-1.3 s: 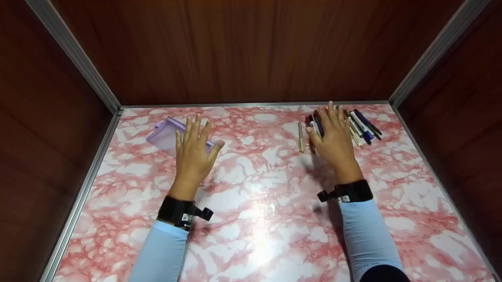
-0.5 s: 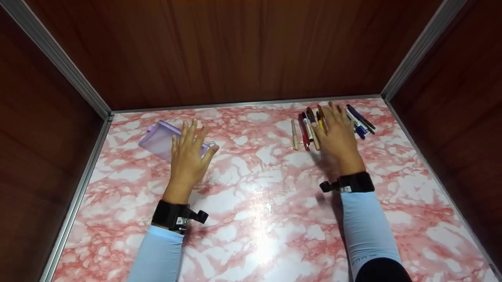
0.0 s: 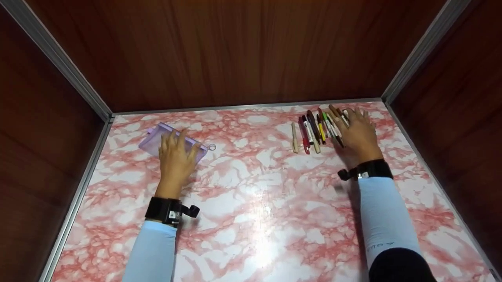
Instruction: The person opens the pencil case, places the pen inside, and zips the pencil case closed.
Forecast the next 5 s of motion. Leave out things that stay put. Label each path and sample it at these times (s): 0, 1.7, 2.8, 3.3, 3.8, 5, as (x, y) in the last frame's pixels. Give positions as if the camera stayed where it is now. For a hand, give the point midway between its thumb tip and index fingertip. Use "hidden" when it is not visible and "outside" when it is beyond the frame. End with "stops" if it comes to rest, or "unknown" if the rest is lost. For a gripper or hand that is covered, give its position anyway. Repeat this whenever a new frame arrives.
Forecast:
purple mesh pencil case: (171, 143) (198, 152) (224, 154) (234, 155) stops
dark blue pen: hidden (357, 125) (291, 119) (253, 139) (240, 150) hidden
left hand: (197, 134) (203, 150) (215, 149) (228, 152) (231, 151) (225, 149)
right hand: (345, 110) (362, 130) (297, 114) (257, 133) (244, 147) (320, 116)

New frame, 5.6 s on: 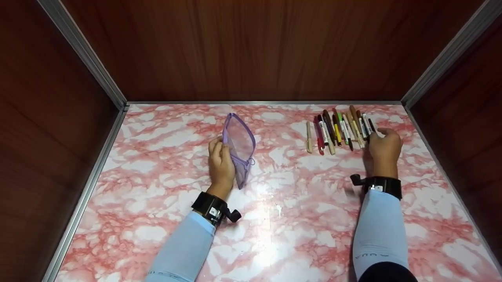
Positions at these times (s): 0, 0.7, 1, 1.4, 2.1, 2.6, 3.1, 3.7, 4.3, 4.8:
white marker with blue cap: (367, 125) (369, 127) (369, 128) (366, 126) (355, 113) (319, 117) (270, 134) (251, 153) hidden hidden
right hand: (379, 128) (381, 133) (376, 135) (377, 134) (371, 118) (339, 106) (289, 115) (258, 142) (287, 128) (334, 122)

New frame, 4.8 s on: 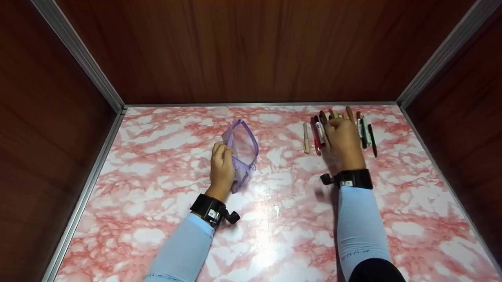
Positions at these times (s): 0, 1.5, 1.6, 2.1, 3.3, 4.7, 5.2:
pale green pen: (368, 132) (366, 128) (366, 128) (367, 121) (268, 118) hidden hidden
right hand: (331, 123) (370, 135) (371, 135) (375, 127) (284, 120) (269, 137) (320, 119)

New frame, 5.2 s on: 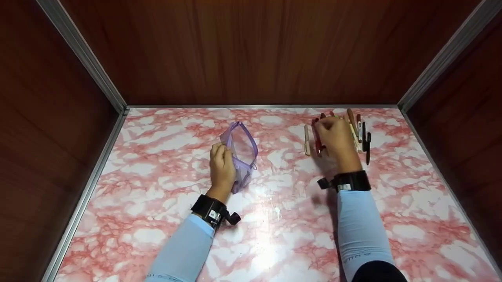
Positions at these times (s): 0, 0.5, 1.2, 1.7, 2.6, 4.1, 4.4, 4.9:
slim black pen: (369, 148) (369, 143) (369, 137) (367, 139) (366, 141) (296, 127) (268, 135) (253, 151)
right hand: (321, 121) (359, 126) (372, 140) (369, 144) (366, 145) (308, 114) (281, 122) (258, 137)

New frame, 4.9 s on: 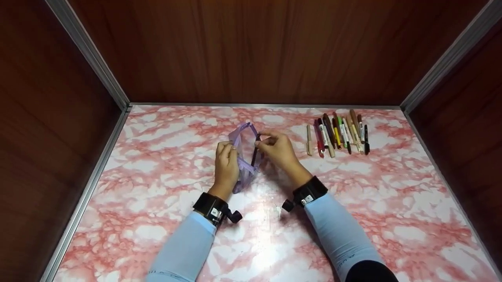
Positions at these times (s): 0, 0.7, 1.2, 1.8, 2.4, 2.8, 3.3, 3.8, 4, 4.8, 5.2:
slim black pen: (256, 150) (243, 153) stops
black marker with white lettering: (366, 139) (366, 139) (366, 139) (366, 139) (367, 132) (366, 135) (366, 138) (367, 139) (370, 138) (322, 128) (282, 133)
right hand: (261, 136) (283, 127) (330, 116) (368, 128) (367, 135) (370, 138) (367, 143) (368, 142) (370, 137) (335, 112) (296, 119)

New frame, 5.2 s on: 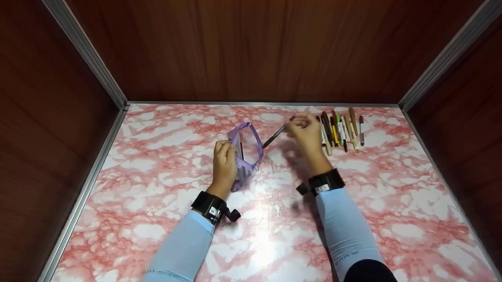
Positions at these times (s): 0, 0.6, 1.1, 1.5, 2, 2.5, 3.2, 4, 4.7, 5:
black marker with white lettering: (278, 132) (253, 152) (247, 156) stops
white marker with brown cap: (362, 131) (362, 131) (362, 131) (362, 131) (362, 131) (362, 131) (361, 131) (362, 134) (353, 132) (338, 127)
right hand: (294, 117) (259, 141) (269, 136) (303, 122) (342, 120) (354, 128) (362, 135) (363, 136) (363, 120) (350, 115)

